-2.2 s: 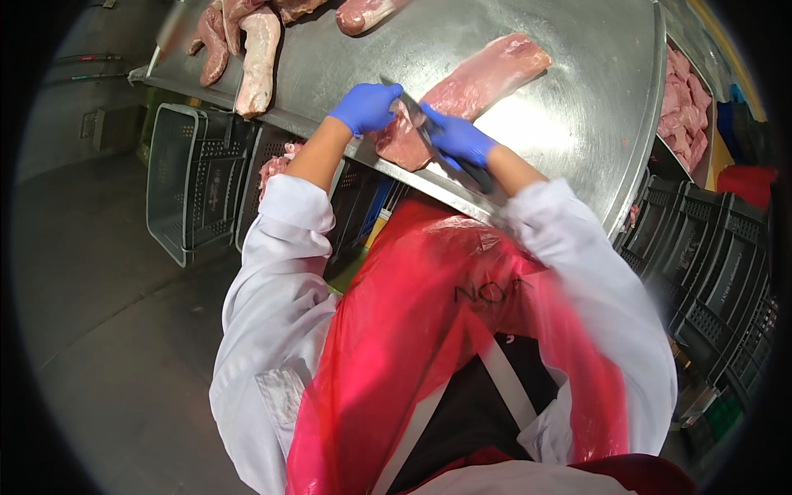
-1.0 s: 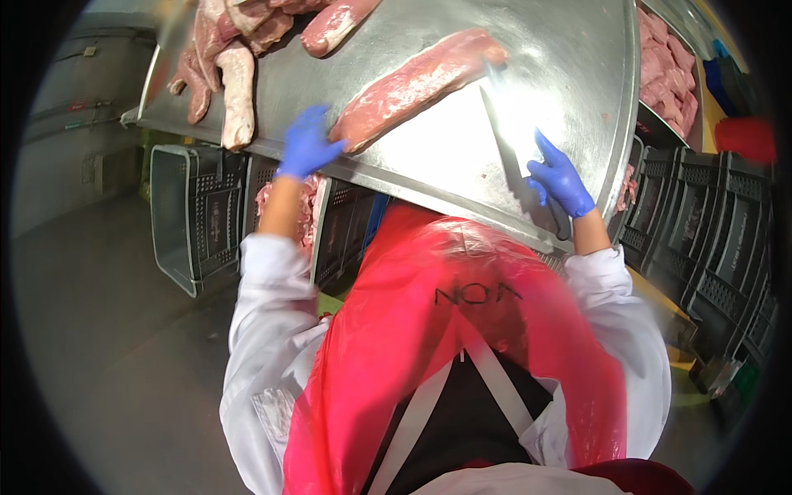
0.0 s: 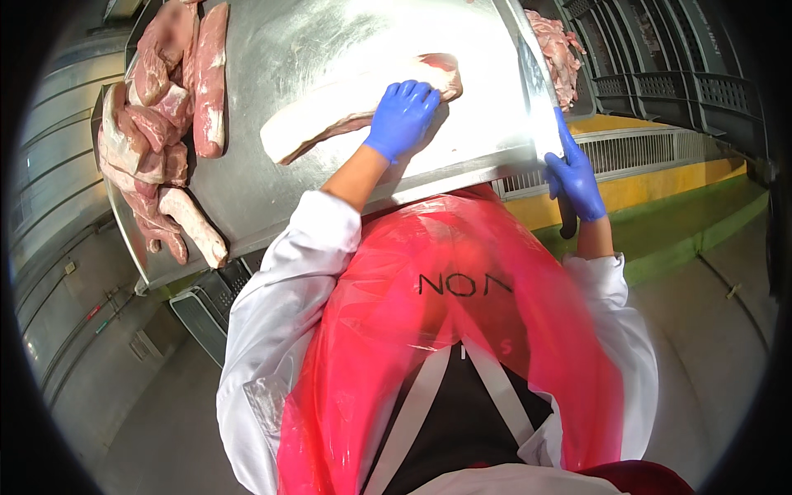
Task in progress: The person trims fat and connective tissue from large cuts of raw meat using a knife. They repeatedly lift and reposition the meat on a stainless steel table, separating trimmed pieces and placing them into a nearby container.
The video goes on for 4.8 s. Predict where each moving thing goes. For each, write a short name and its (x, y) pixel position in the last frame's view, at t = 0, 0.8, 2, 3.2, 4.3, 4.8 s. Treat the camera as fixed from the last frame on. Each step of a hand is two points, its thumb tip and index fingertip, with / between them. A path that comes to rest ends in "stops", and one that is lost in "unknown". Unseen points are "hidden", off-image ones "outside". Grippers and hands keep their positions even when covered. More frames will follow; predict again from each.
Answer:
large black-handled knife: (548, 136) (492, 90) (419, 99) (365, 143) (296, 151) (284, 196)
long pork loin: (361, 104) (362, 90) (373, 82) (336, 111) hidden (348, 91)
left hand: (432, 110)/(436, 96) (412, 56)/(405, 54) (399, 19)/(394, 26) outside unknown
right hand: (550, 160)/(557, 114) (479, 90)/(486, 49) (412, 96)/(404, 55) (369, 154)/(354, 115) (288, 161)/(285, 124) (294, 202)/(272, 165)

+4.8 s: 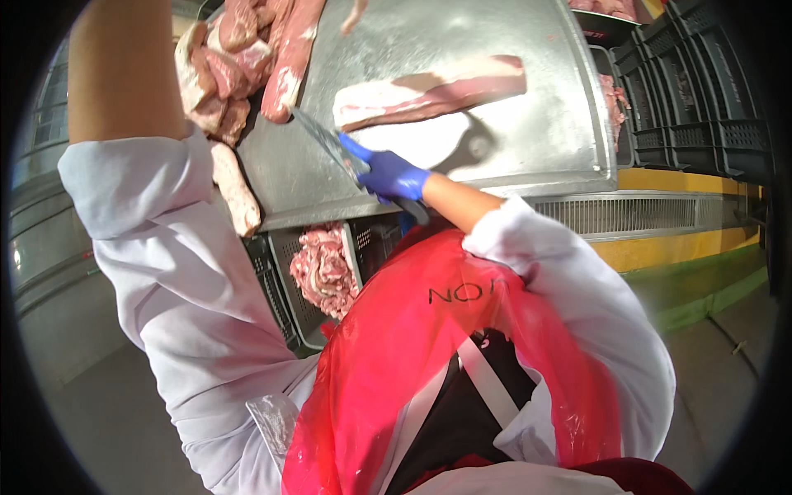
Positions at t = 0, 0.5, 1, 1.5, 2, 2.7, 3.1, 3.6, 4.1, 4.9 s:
large black-handled knife: (353, 167) (502, 112) (461, 41) (450, 85) (444, 133) (462, 68) (455, 104) (419, 107) (437, 109) (432, 142)
long pork loin: (431, 92) (431, 92) (426, 86) (417, 87) (419, 90) (422, 72) (420, 66) (417, 73) stops
short thin strip of fat: hidden hidden hidden hidden hidden hidden hidden (390, 84) (366, 92) (358, 101)
right hand: (363, 174)/(348, 134) (497, 128)/(499, 95) (459, 53)/(456, 29) (444, 102)/(461, 71) (443, 153)/(456, 115) (459, 83)/(463, 50) (464, 117)/(448, 88) (445, 122)/(421, 97) (456, 118)/(430, 92) (439, 143)/(419, 122)

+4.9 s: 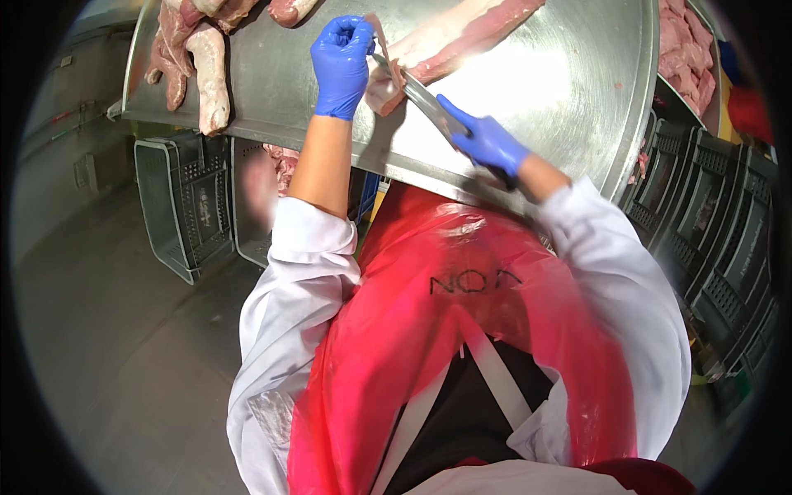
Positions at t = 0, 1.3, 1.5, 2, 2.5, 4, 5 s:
large black-handled knife: (439, 118) (479, 60) (375, 88) (383, 92) (416, 57) outside (566, 161)
long pork loin: (455, 40) (449, 41) (449, 41) (449, 41) (451, 42) (452, 44) (449, 64)
short thin strip of fat: (381, 45) (218, 202) hidden hidden hidden hidden hidden
left hand: (370, 24)/(369, 23) (187, 219)/(189, 219) (221, 193)/(219, 193) (286, 183)/(277, 178) (387, 96)/(385, 99) (284, 146)/(266, 133) (443, 88)/(444, 53)
right hand: (446, 123)/(437, 89) (480, 80)/(477, 50) (399, 97)/(372, 72) (417, 99)/(377, 79) (430, 70)/(408, 33) (550, 11)/outside (556, 175)/(573, 136)

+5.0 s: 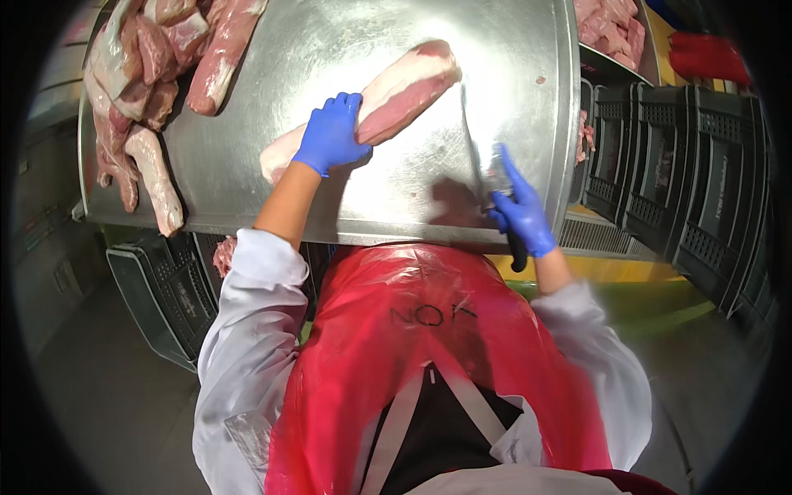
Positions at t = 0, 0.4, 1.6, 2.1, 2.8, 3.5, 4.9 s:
large black-handled knife: (501, 179) (512, 99) (443, 140) (412, 114) (380, 120) (351, 137) (283, 169)
long pork loin: (368, 111) (370, 111) (373, 108) (360, 112) (356, 126) (350, 131) (275, 187)
long strip of fatty trimming: hidden hidden hidden hidden (359, 85) (313, 113) (190, 194)
left hand: (365, 142)/(357, 106) (440, 67)/(427, 65) (418, 41)/(411, 42) (421, 36)/(416, 41) (375, 11)/(373, 15) (282, 3)/(275, 3) (47, 121)/(47, 130)
right hand: (495, 197)/(503, 151) (500, 92)/(527, 62) (438, 138)/(437, 97) (410, 121)/(410, 85) (377, 132)/(368, 93) (360, 158)/(352, 115) (285, 184)/(283, 148)

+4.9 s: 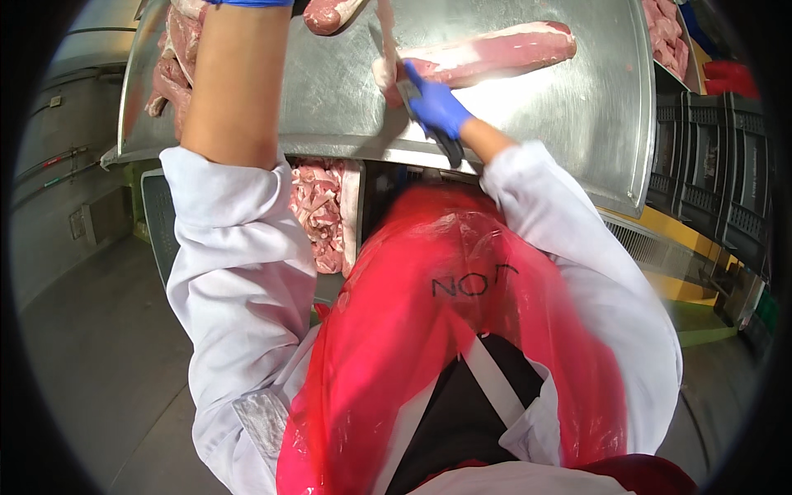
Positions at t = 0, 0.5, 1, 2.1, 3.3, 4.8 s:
large black-handled knife: (411, 93) (433, 142) (529, 92) (579, 71) (556, 75) (509, 85)
long pork loin: (476, 58) (492, 61) (502, 64) (505, 59) (491, 61) (483, 60)
wide strip of fat and meat: hidden hidden hidden hidden (510, 28) (477, 17)
right hand: (414, 105)/(411, 75) (426, 137)/(411, 101) (532, 113)/(529, 70) (576, 79)/(589, 62) (556, 84)/(554, 51) (513, 87)/(504, 53)

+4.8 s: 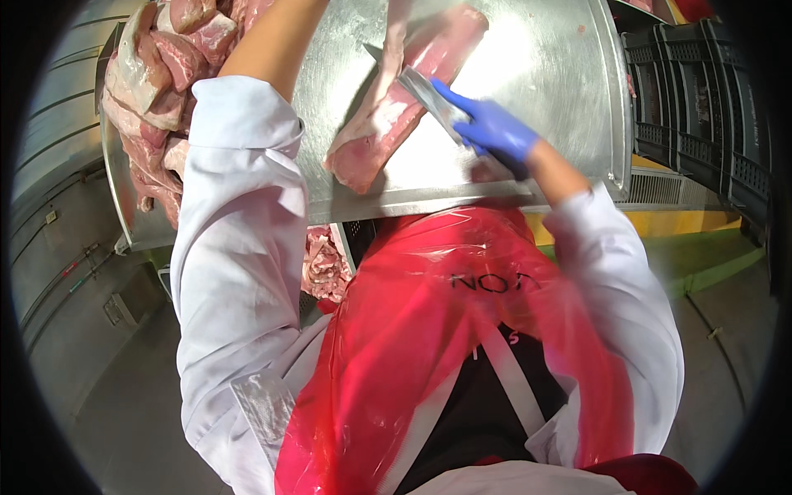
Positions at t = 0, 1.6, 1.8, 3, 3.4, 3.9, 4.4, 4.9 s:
large black-handled knife: (443, 111) (429, 137) (518, 149) (329, 154) (347, 173) (599, 194) (490, 75) (488, 130)
long pork loin: (402, 101) (378, 76) (378, 76) (371, 77) (377, 68) stops
wide strip of fat and meat: (395, 35) (311, 83) (311, 83) (245, 94) (298, 49) (459, 95) (455, 109) (431, 112)
right hand: (447, 113)/(429, 75) (444, 144)/(416, 114) (537, 164)/(513, 122) (333, 162)/(315, 123) (360, 183)/(326, 146) (611, 221)/(601, 178) (515, 101)/(500, 68) (518, 141)/(498, 117)

